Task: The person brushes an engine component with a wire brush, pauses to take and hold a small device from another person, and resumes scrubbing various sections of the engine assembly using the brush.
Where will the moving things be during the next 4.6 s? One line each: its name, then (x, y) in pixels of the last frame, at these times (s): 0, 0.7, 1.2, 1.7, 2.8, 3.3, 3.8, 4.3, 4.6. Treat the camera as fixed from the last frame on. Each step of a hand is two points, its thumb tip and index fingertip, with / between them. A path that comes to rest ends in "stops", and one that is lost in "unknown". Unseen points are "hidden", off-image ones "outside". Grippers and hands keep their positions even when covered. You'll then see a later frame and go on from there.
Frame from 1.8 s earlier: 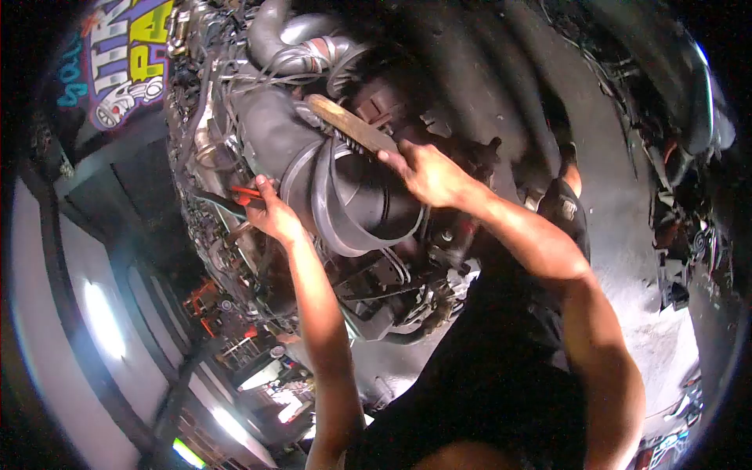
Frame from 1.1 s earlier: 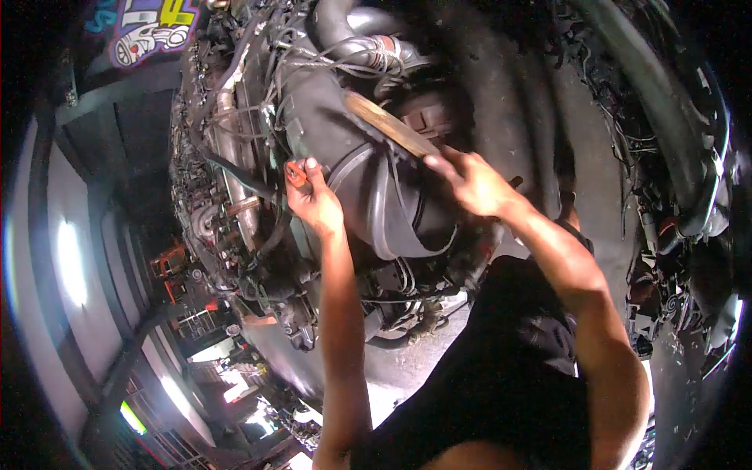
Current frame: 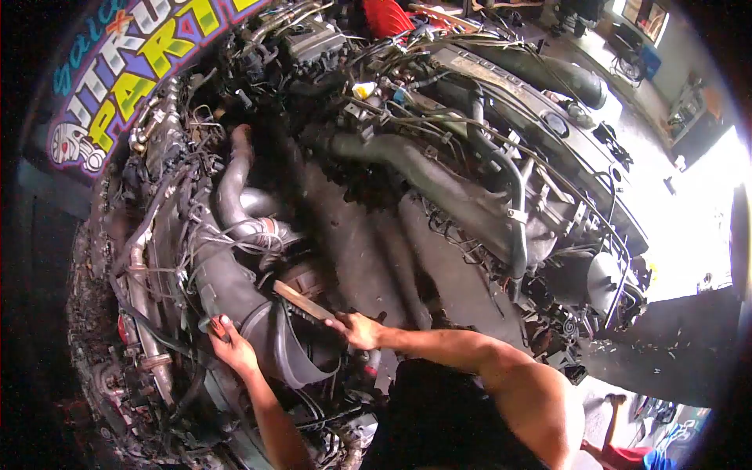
wooden-handled wire brush: (313, 308) (334, 306) (320, 286) (334, 294) (345, 287) (358, 276) (340, 296) (331, 282) (305, 273)
left hand: (222, 316)/(222, 316) (222, 316)/(222, 319) (223, 336)/(209, 332) (234, 332)/(216, 329) stops
right hand: (334, 322)/(344, 325) (358, 318)/(362, 313) (355, 303)/(343, 300) (372, 312)/(351, 301) (380, 311)/(363, 291) (397, 297)/(379, 289) (381, 313)/(364, 301) (366, 299)/(351, 290) (340, 292)/(319, 282)

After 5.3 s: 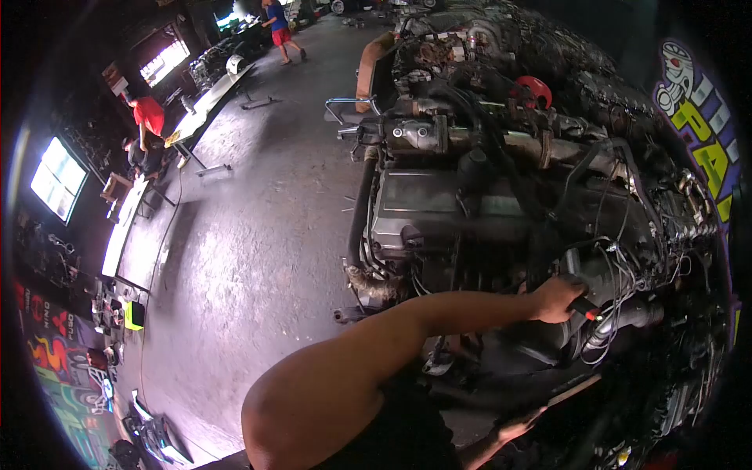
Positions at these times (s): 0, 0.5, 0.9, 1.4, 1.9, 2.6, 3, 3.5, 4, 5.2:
wooden-handled wire brush: (564, 395) (540, 407) (521, 397) (542, 386) (522, 401) (520, 406) (526, 400) (531, 402) (549, 386) (533, 393)
right hand: (528, 408)/(542, 401) (504, 407)/(521, 403) (487, 403)/(491, 399) (504, 397)/(515, 390) (483, 411)/(482, 410) (479, 416)/(488, 412) (490, 413)/(504, 405) (507, 411)/(497, 400) (522, 384)/(507, 398) (497, 399)/(501, 397)

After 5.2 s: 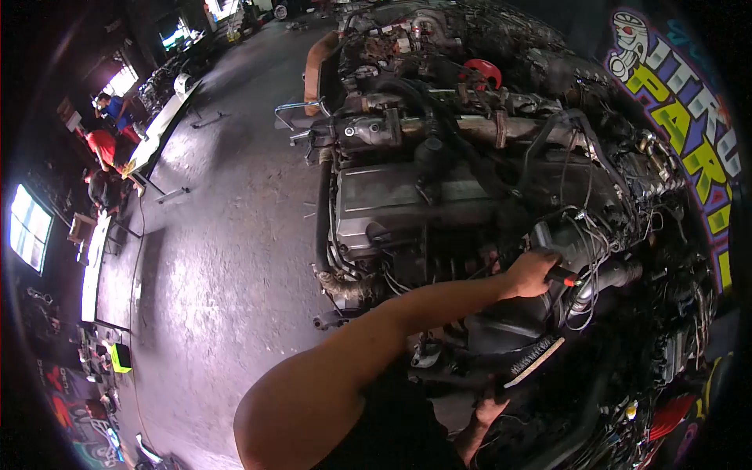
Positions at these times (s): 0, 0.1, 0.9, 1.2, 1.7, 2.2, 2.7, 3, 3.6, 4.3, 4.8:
wooden-handled wire brush: (526, 368) (526, 370) (510, 382) (514, 379) (498, 381) (525, 372) stops
right hand: (492, 379)/(495, 377) (493, 381)/(495, 378) (479, 397)/(477, 399) (483, 393)/(483, 392) (483, 412)/(488, 407) (513, 399)/(511, 396) (508, 403)/(509, 401) stops

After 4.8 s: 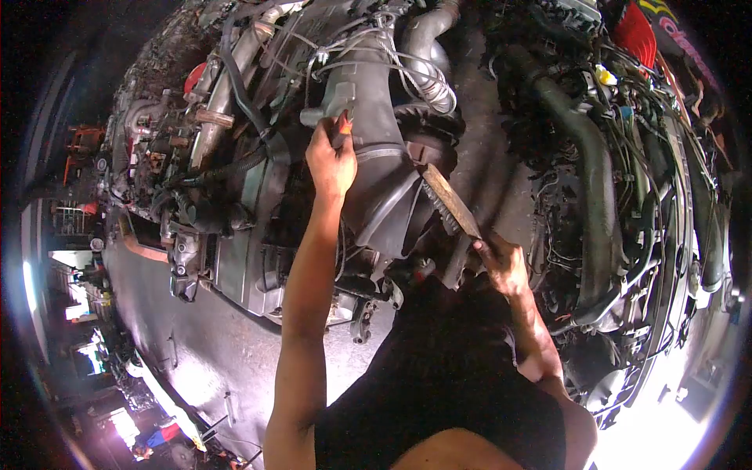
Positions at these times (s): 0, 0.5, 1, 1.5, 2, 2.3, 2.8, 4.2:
wooden-handled wire brush: (456, 209) (462, 219) (459, 222) (455, 201) (457, 190) (493, 214) (508, 194) (419, 360)
red and black utility knife: (341, 130) (351, 129) (349, 125) (348, 126) (353, 124) (351, 125) (342, 125) (396, 367)
left hand: (346, 126)/(339, 115) (343, 139)/(329, 124) (348, 141)/(330, 124) (348, 142)/(323, 124) (350, 142)/(325, 124) (348, 144)/(325, 126) (345, 147)/(319, 128) (373, 398)/(372, 396)
right hand: (479, 242)/(486, 243) (474, 244)/(479, 235) (477, 254)/(481, 245) (464, 238)/(467, 240) (479, 230)/(482, 224) (500, 244)/(503, 230) (479, 232)/(498, 208) (404, 386)/(408, 369)

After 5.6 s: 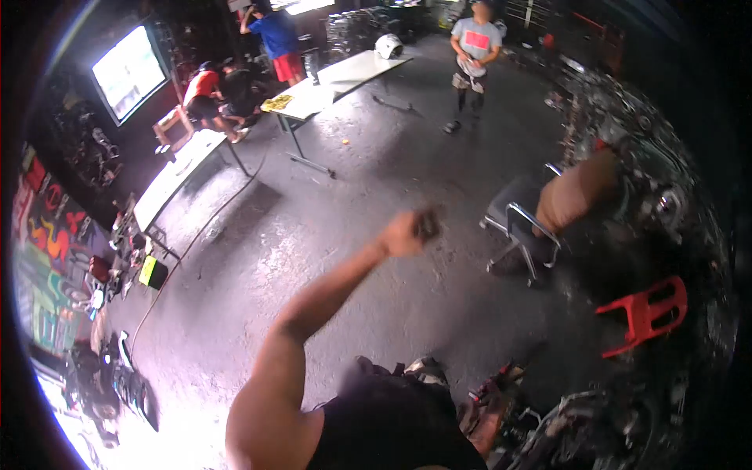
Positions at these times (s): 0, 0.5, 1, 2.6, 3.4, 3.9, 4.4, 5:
wooden-handled wire brush: (519, 367) (541, 271) (514, 194) (494, 151) (367, 214) (249, 252) (220, 273) (175, 367)
red and black utility knife: (493, 382) (522, 295) (502, 212) (501, 169) (387, 230) (268, 264) (238, 279) (192, 369)
small translucent yellow device: hidden hidden hidden (351, 88) (153, 417) (165, 399) (117, 415) hidden
left hand: (428, 234)/(432, 220) (412, 246)/(412, 248) (416, 128)/(421, 132) (361, 96)/(340, 82) (162, 380)/(150, 446) (167, 390)/(163, 405) (113, 420)/(102, 412) unknown
right hand: (485, 383)/(493, 377) (516, 290)/(524, 285) (497, 214)/(499, 213) (499, 170)/(493, 167) (384, 237)/(372, 232) (275, 261)/(274, 257) (236, 292)/(233, 290) (196, 374)/(193, 369)

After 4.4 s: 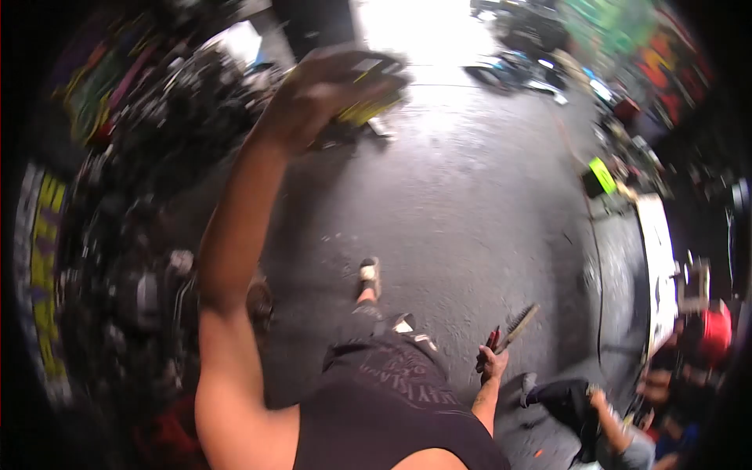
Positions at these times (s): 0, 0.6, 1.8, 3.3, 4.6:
wooden-handled wire brush: (513, 331) (468, 193) (317, 88) (150, 169) (128, 208)
red and black utility knife: (490, 345) (451, 215) (321, 104) (167, 165) (159, 233)
small translucent yellow device: (367, 103) (262, 17) hidden hidden hidden
left hand: (361, 87)/(381, 67) outside (288, 207)/(289, 205) (178, 150)/(169, 157) (160, 222)/(160, 228)
right hand: (480, 335)/(490, 327) (442, 215)/(451, 214) (319, 109)/(323, 103) (159, 155)/(162, 162) (138, 194)/(137, 198)

